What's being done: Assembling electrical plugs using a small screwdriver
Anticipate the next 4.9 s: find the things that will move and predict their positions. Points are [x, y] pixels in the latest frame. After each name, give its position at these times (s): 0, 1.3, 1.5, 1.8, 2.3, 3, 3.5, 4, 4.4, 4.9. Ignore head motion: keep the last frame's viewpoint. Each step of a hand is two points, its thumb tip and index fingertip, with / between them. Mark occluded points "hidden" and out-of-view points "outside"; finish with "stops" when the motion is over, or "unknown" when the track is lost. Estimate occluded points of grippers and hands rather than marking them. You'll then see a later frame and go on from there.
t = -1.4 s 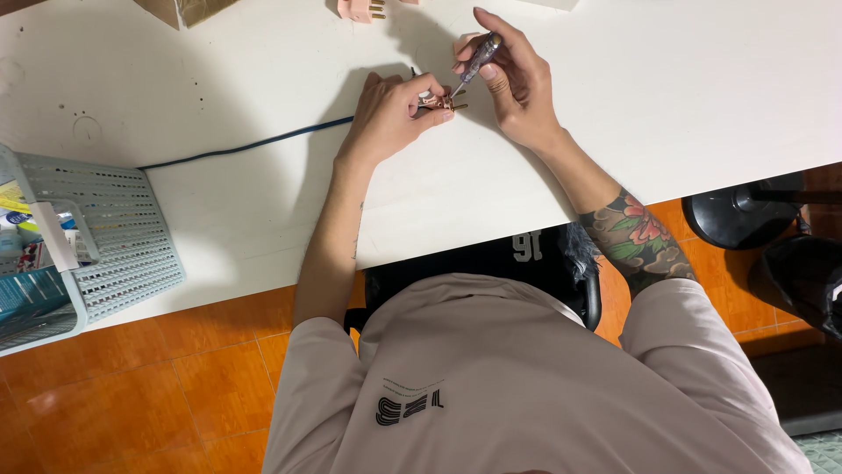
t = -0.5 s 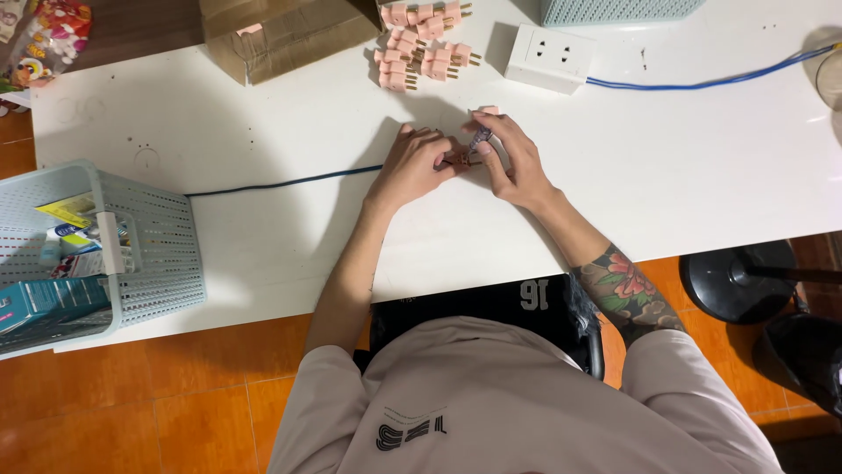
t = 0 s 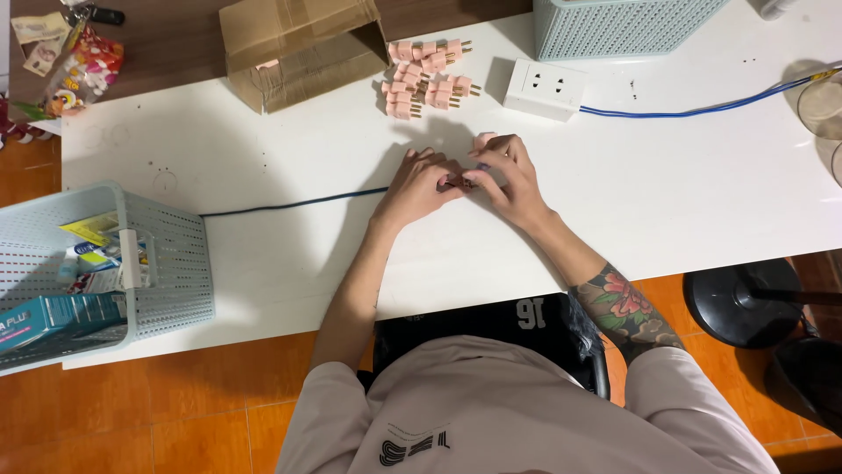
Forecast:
small clear-handled screwdriver: [482, 169] [525, 143] [518, 146] [503, 163] [494, 171] [493, 174] [493, 168] [497, 163] [501, 161] [513, 150]
pink wired plug body with brass pins: [459, 182] [463, 182] [463, 182] [463, 182] [460, 184] [461, 179] [464, 179] [467, 171] [471, 167] [443, 137]
pink plug cover: [484, 138] [484, 138] [484, 145] [471, 170] [462, 181] [461, 176] [465, 177] [468, 171] [472, 166] [443, 138]
left hand: [460, 193]/[452, 185] [435, 152]/[434, 156] [445, 159]/[436, 160] [442, 160]/[435, 162] [454, 171]/[447, 169] [462, 185]/[461, 179] [466, 178]/[459, 166] [460, 170]/[468, 158] [460, 164]/[475, 159] [437, 143]/[438, 126]
right hand: [470, 170]/[471, 150] [487, 152]/[496, 121] [492, 155]/[494, 139] [471, 186]/[472, 169] [463, 197]/[466, 175] [464, 195]/[473, 176] [460, 191]/[467, 168] [462, 183]/[471, 160] [463, 179]/[475, 159] [476, 154]/[491, 119]

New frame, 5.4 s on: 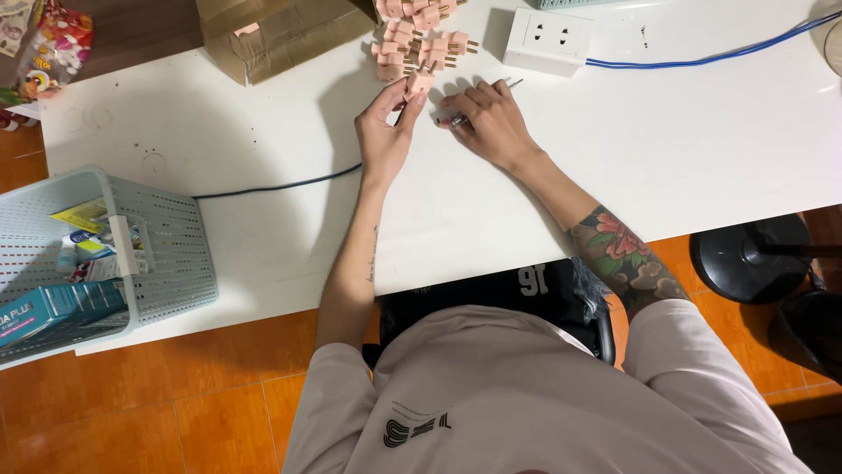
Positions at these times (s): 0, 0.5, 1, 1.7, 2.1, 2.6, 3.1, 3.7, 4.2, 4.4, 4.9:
small clear-handled screwdriver: [474, 111] [470, 115] [488, 113] [489, 117] [494, 94] [511, 85] [477, 103] [469, 104] stops
pink wired plug body with brass pins: [420, 83] [420, 81] [447, 99] [452, 108] [454, 110] [423, 85] [413, 80] [419, 85] [429, 88] stops
pink plug cover: [420, 84] [420, 82] [445, 101] [451, 109] [453, 111] [423, 86] [413, 83] [418, 88] [427, 90] stops
small dark screw: [437, 121] hidden hidden hidden hidden hidden hidden [425, 90] hidden hidden hidden
dark blue cable: [297, 183] [295, 186] [296, 187] [294, 193] [292, 196] [289, 204] stops
left hand: [421, 96]/[411, 80] [420, 95]/[414, 82] [461, 115]/[458, 100] [447, 114]/[451, 112] [447, 118]/[448, 115] [413, 91]/[419, 94] [404, 90]/[410, 90] [411, 94]/[411, 89] [429, 102]/[422, 95] stops
right hand: [445, 122]/[451, 106] [449, 123]/[441, 117] [453, 110]/[455, 107] [459, 114]/[461, 113] [454, 115]/[480, 75] [497, 81]/[489, 68] [465, 106]/[467, 90] [469, 109]/[466, 97] [468, 106]/[478, 96] [473, 98]/[473, 96] [473, 100]/[470, 96]

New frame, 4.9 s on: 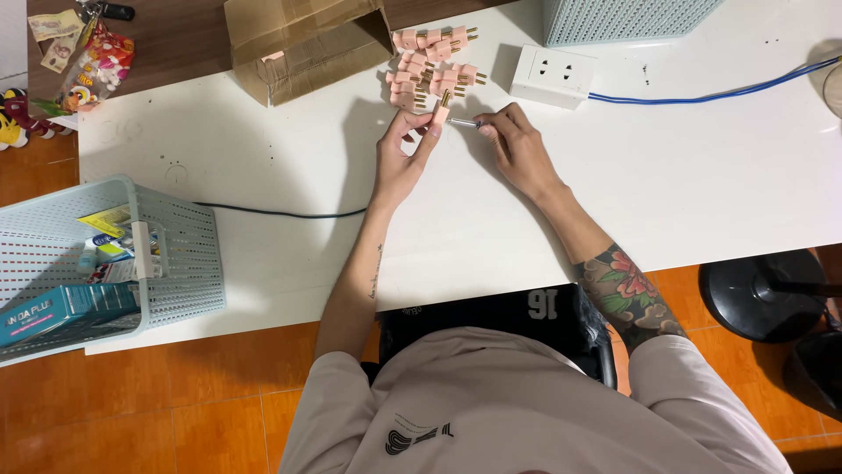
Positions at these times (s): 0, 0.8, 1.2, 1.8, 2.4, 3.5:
small clear-handled screwdriver: [476, 125] [480, 128] [481, 129] [479, 129] [476, 133] [491, 136]
right hand: [479, 126]/[477, 121] [474, 135]/[482, 125] [474, 142]/[486, 116] [468, 141]/[484, 123] [477, 140]/[478, 133] [487, 145]/[496, 136]

